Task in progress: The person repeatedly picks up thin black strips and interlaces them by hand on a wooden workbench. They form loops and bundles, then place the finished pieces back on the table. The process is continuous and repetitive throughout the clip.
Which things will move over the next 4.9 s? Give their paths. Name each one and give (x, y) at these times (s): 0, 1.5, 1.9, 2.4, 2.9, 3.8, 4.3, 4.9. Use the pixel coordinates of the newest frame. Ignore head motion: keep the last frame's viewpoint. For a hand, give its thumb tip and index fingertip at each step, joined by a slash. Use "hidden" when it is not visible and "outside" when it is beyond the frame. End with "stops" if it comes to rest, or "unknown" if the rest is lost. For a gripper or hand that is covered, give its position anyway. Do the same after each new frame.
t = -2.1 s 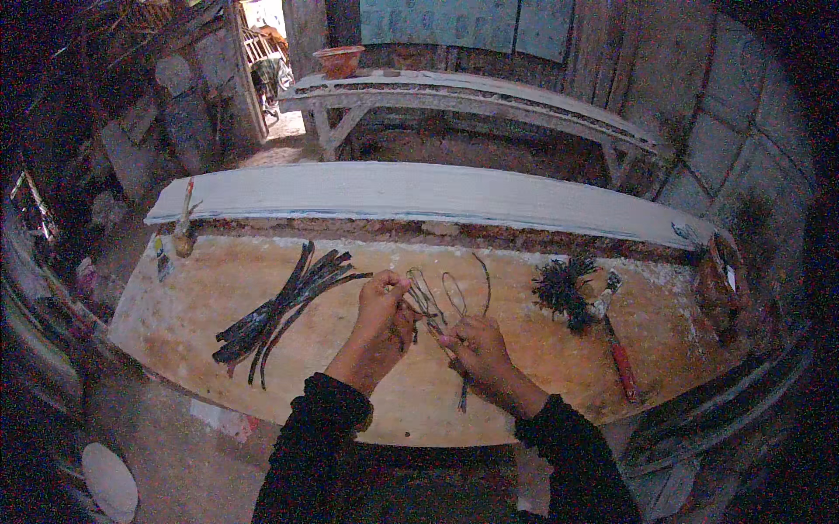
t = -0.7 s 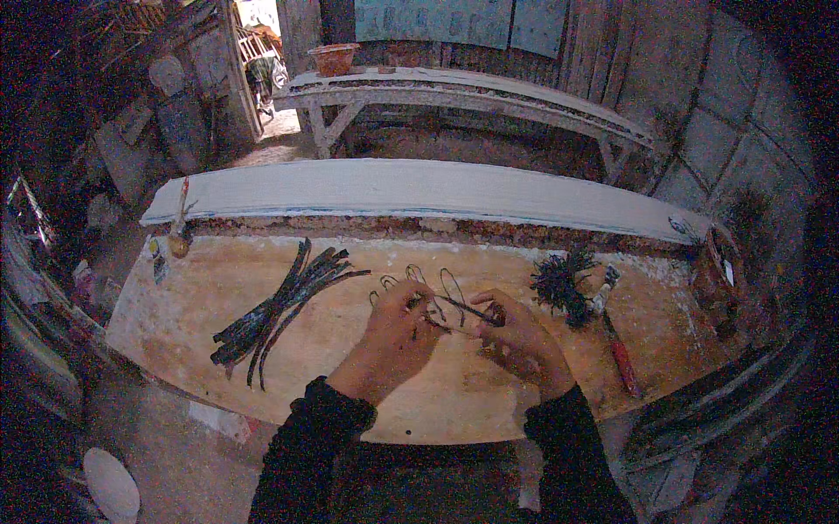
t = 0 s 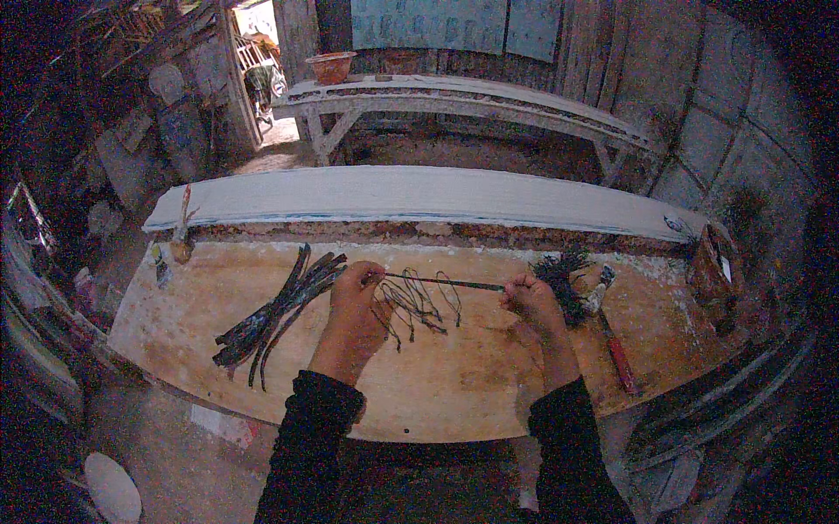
thin black strip: (443, 282) (413, 287) (455, 318) (451, 321) (430, 315) (474, 315) (481, 314) (454, 347)
left hand: (392, 290)/(386, 274) (340, 275)/(334, 260) (427, 304)/(426, 304) (450, 310)/(452, 311) (444, 313)/(445, 314) (447, 312)/(450, 314) (449, 321)/(455, 319) (454, 323)/(459, 327)
right hand: (503, 286)/(506, 287) (494, 318)/(493, 315) (488, 294)/(489, 293) (456, 319)/(456, 319) (450, 325)/(450, 326) (451, 326)/(452, 323) (454, 327)/(452, 320) (450, 330)/(455, 336)

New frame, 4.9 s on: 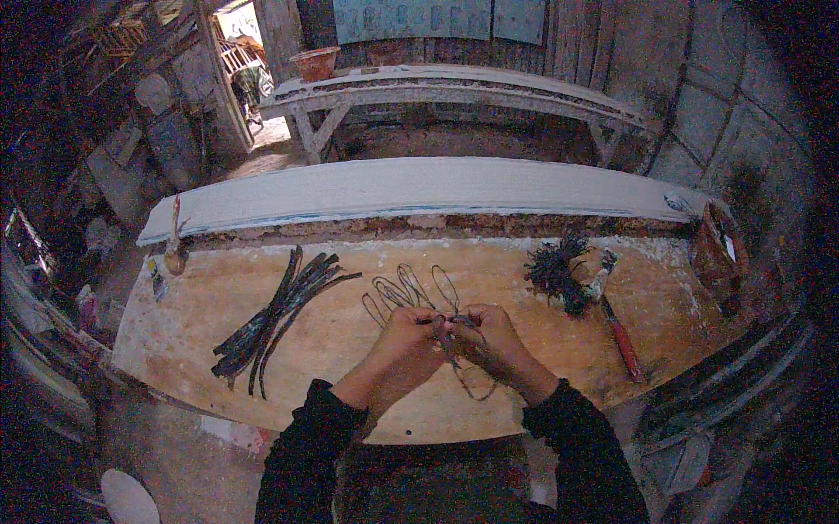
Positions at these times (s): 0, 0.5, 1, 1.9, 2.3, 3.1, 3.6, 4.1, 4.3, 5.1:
thin black strip: (451, 343) (480, 330) (471, 328) (456, 323) (467, 303) (486, 304) (420, 285) (424, 297) (422, 298) (401, 306)
left hand: (450, 319)/(455, 323) (446, 321)/(446, 326) (443, 322)/(441, 323) (449, 326)/(445, 328) (443, 334)/(441, 331) (448, 340)/(447, 339) (437, 310)/(445, 315) (442, 323)/(453, 325) (439, 318)/(449, 320) (437, 308)/(431, 313)
right hand: (446, 326)/(452, 332) (451, 327)/(451, 328) (447, 328)/(450, 324) (448, 325)/(452, 315) (459, 309)/(460, 304) (511, 273)/(510, 267) (450, 334)/(447, 316) (443, 353)/(442, 328) (443, 352)/(442, 332) (450, 314)/(440, 315)

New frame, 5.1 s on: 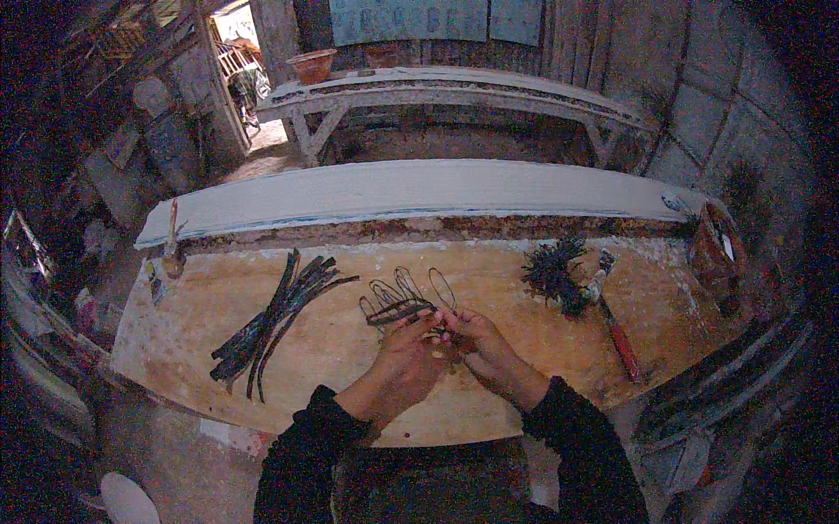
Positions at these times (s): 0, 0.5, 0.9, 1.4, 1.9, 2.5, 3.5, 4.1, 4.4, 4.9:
thin black strip: (400, 310) (423, 281) (456, 288) (471, 302) (450, 319) (451, 320) (449, 326) (447, 321) (446, 322) (448, 334)
left hand: (436, 312)/(430, 317) (434, 315)/(427, 314) (441, 317)/(430, 312) (439, 318)/(435, 308) (440, 332)/(442, 316) (439, 326)/(431, 310) (444, 316)/(439, 310) (445, 324)/(446, 316) (448, 324)/(448, 319) (431, 307)/(429, 311)
right hand: (449, 317)/(439, 319) (445, 319)/(446, 320) (440, 344)/(438, 329) (443, 333)/(439, 323) (445, 319)/(449, 318) (449, 324)/(450, 318) (445, 319)/(443, 317) (450, 320)/(451, 321) (448, 322)/(456, 319) (441, 325)/(454, 321)

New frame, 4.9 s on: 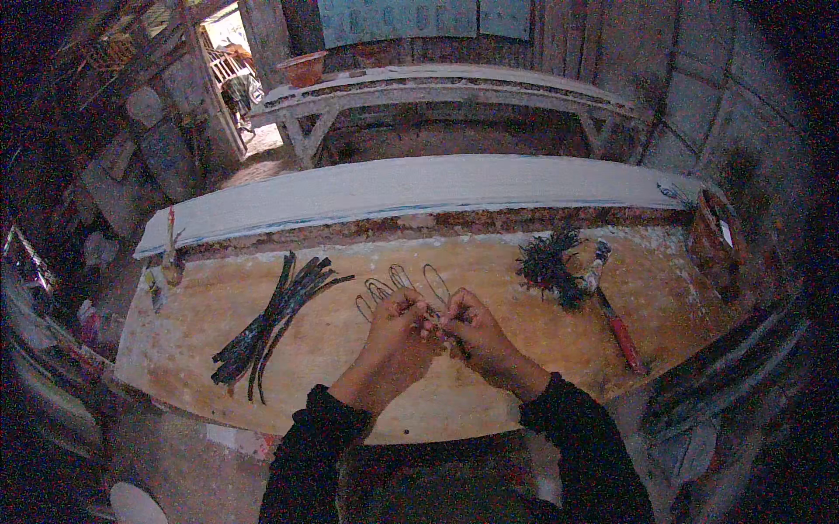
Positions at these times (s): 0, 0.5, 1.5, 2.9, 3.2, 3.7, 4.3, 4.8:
thin black strip: (444, 330) (443, 326) (453, 308) (414, 318) (431, 315) (472, 325) (408, 319) (459, 318)
left hand: (427, 304)/(425, 307) (427, 305)/(424, 304) (440, 316)/(438, 300) (401, 296)/(397, 296) (419, 307)/(416, 308) (463, 352)/(455, 353) (399, 296)/(396, 293) (455, 346)/(450, 348)
right hand: (437, 320)/(449, 317) (436, 328)/(434, 319) (479, 288)/(467, 285) (444, 339)/(440, 333) (451, 334)/(453, 331) (477, 294)/(478, 288) (437, 348)/(434, 340) (463, 312)/(462, 301)

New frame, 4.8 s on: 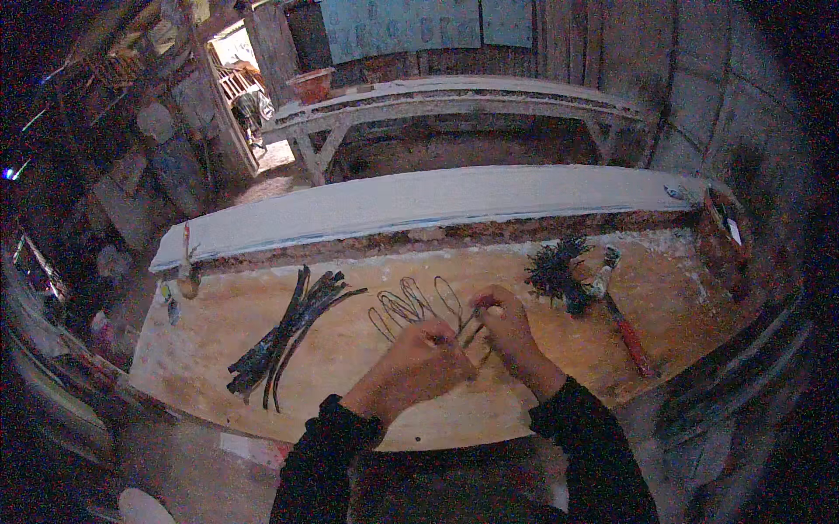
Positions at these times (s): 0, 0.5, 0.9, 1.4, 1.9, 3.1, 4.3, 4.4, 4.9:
thin black strip: (467, 322) (457, 309) (424, 332) (487, 334) (460, 309) (476, 328) (479, 335) (482, 330) (458, 309)
left hand: (462, 348)/(458, 351) (435, 320)/(430, 320) (417, 310)/(417, 306) (478, 372)/(473, 368) (432, 313)/(427, 311) (467, 354)/(464, 351) (477, 365)/(475, 366) (477, 367)/(475, 367) (438, 316)/(438, 315)
right hand: (471, 317)/(470, 306) (482, 311)/(484, 302) (448, 371)/(440, 360) (483, 308)/(481, 294) (478, 316)/(479, 310) (484, 298)/(486, 291) (479, 313)/(485, 306) (479, 309)/(482, 298) (480, 316)/(482, 313)

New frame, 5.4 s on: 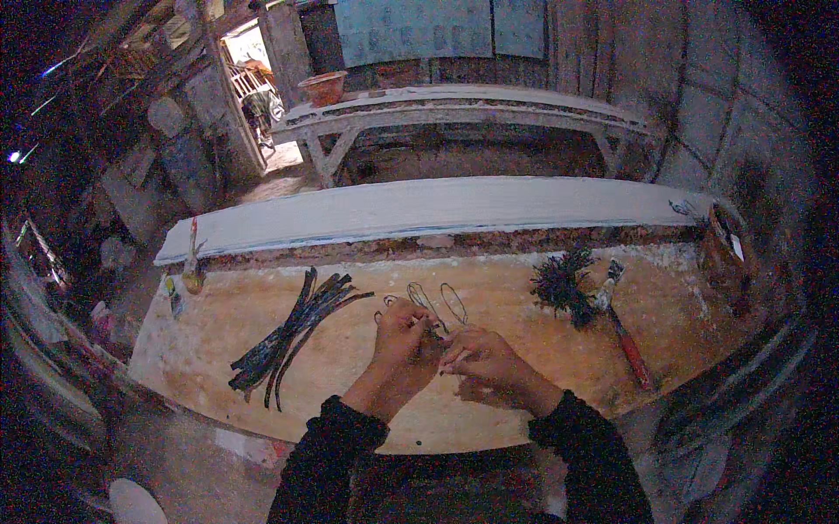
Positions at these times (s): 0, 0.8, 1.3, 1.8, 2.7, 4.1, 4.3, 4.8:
thin black strip: (440, 341) (483, 333) (449, 314) (436, 321) (442, 331) (467, 313) stops
long flat black strip: hidden hidden hidden hidden hidden (425, 324) (455, 343) (472, 345)
left hand: (429, 321)/(428, 320) (486, 374)/(478, 374) (423, 306)/(424, 307) (411, 304)/(407, 304) (416, 309)/(410, 299) (411, 298)/(407, 300) (445, 320)/(439, 320) (463, 339)/(463, 336)
right hand: (446, 369)/(448, 367) (476, 313)/(478, 303) (472, 323)/(477, 324) (454, 345)/(455, 344) (465, 350)/(470, 351) (463, 344)/(462, 340) (458, 351)/(458, 348) (470, 345)/(474, 342)

